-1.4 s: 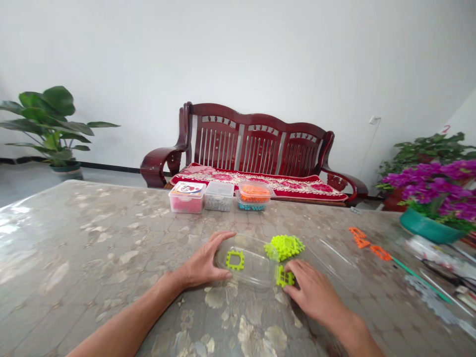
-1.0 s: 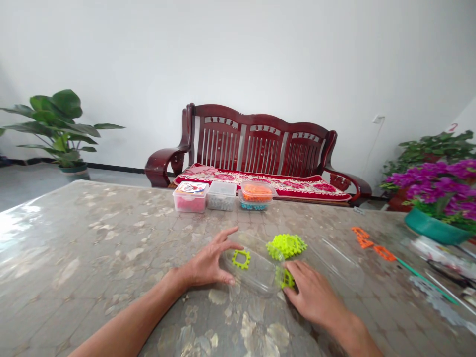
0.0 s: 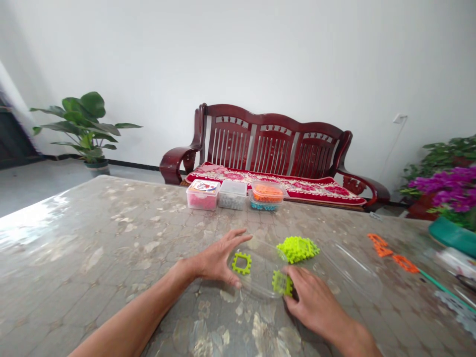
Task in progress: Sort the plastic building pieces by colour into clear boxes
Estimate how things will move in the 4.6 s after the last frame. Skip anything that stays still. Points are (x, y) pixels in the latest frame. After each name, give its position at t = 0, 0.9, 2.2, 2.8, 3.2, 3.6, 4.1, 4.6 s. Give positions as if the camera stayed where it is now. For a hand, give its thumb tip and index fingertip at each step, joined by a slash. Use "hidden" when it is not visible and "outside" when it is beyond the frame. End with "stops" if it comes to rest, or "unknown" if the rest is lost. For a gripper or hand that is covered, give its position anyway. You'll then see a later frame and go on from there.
green window-grid piece: (283, 283) (258, 266) (258, 266) hidden hidden hidden hidden hidden
green open-frame piece: hidden hidden (275, 245) (259, 263) stops
green solid square piece: hidden hidden hidden hidden (297, 238) (258, 252) (242, 260) (242, 260)
left hand: (239, 295)/(250, 238) (238, 279)/(248, 234) (238, 276)/(247, 232) (238, 274)/(247, 232) (238, 276)/(248, 232) (243, 279)/(249, 229) stops
right hand: (294, 294)/(282, 279) (285, 257)/(276, 249) (282, 259)/(269, 237) (303, 255)/(295, 233) (302, 247)/(294, 227) (270, 259)/(255, 242) (298, 248)/(292, 229) (302, 253)/(292, 233)

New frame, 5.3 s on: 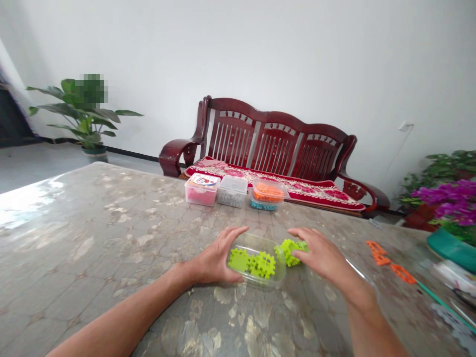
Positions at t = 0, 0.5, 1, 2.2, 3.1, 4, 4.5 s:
green open-frame piece: hidden (293, 249) (268, 252) (259, 262) hidden hidden hidden
green solid square piece: hidden hidden hidden (296, 243) (240, 259) hidden hidden
green open-frame piece: hidden hidden hidden hidden hidden (286, 242) (253, 256)
right hand: (296, 254)/(285, 234) (299, 259)/(291, 239) (280, 261)/(264, 240) (301, 250)/(294, 230) (289, 244)/(283, 223) (291, 252)/(283, 230) (296, 252)/(287, 237)

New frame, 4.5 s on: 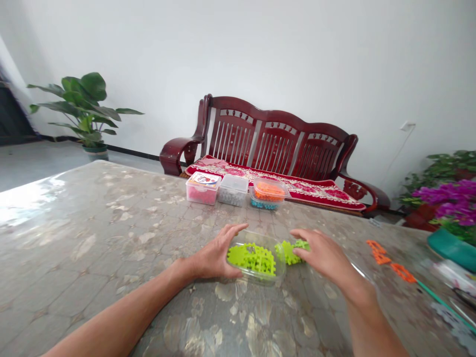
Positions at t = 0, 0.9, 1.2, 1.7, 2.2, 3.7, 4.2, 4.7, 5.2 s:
green solid square piece: hidden (284, 239) (253, 255) (250, 258) hidden hidden hidden hidden hidden
green toothed square piece: hidden hidden hidden hidden hidden (286, 252) (270, 253) hidden hidden
right hand: (297, 251)/(288, 236) (294, 250)/(284, 230) (273, 259)/(260, 245) (295, 261)/(286, 239) (296, 254)/(287, 241) (294, 260)/(278, 248) (275, 264)/(266, 239) (296, 259)/(280, 242) (288, 251)/(280, 238)

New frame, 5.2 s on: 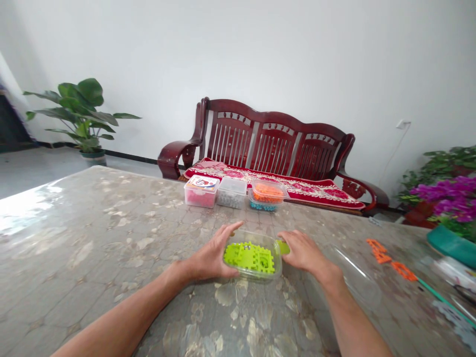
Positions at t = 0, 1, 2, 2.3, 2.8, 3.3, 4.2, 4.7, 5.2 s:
green solid square piece: (283, 247) (255, 258) hidden hidden hidden hidden hidden hidden hidden
green open-frame piece: hidden hidden (302, 243) (272, 254) (264, 258) hidden hidden hidden hidden
green solid square piece: hidden hidden hidden hidden hidden hidden (300, 253) (303, 251) (261, 246)
left hand: (235, 271)/(242, 223) (240, 279)/(247, 227) (236, 270)/(243, 224) (236, 271)/(243, 223) (236, 270)/(243, 224) (236, 270)/(243, 224) (242, 277)/(245, 223) stops
right hand: (289, 252)/(280, 240) (270, 252)/(260, 250) (305, 252)/(295, 234) (277, 263)/(267, 242) (315, 257)/(300, 237) (314, 255)/(301, 239) (293, 241)/(285, 226) (311, 261)/(298, 244) (259, 261)/(256, 234)

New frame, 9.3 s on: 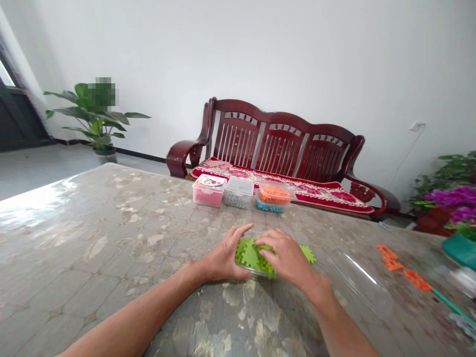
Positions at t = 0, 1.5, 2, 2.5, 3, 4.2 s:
green solid square piece: (308, 255) (308, 255) (308, 255) (305, 253) (302, 248) (246, 249)
right hand: (263, 251)/(254, 248) (279, 253)/(271, 252) (255, 252)/(245, 252) (313, 262)/(298, 238) (310, 255)/(301, 246) (251, 251)/(246, 251)

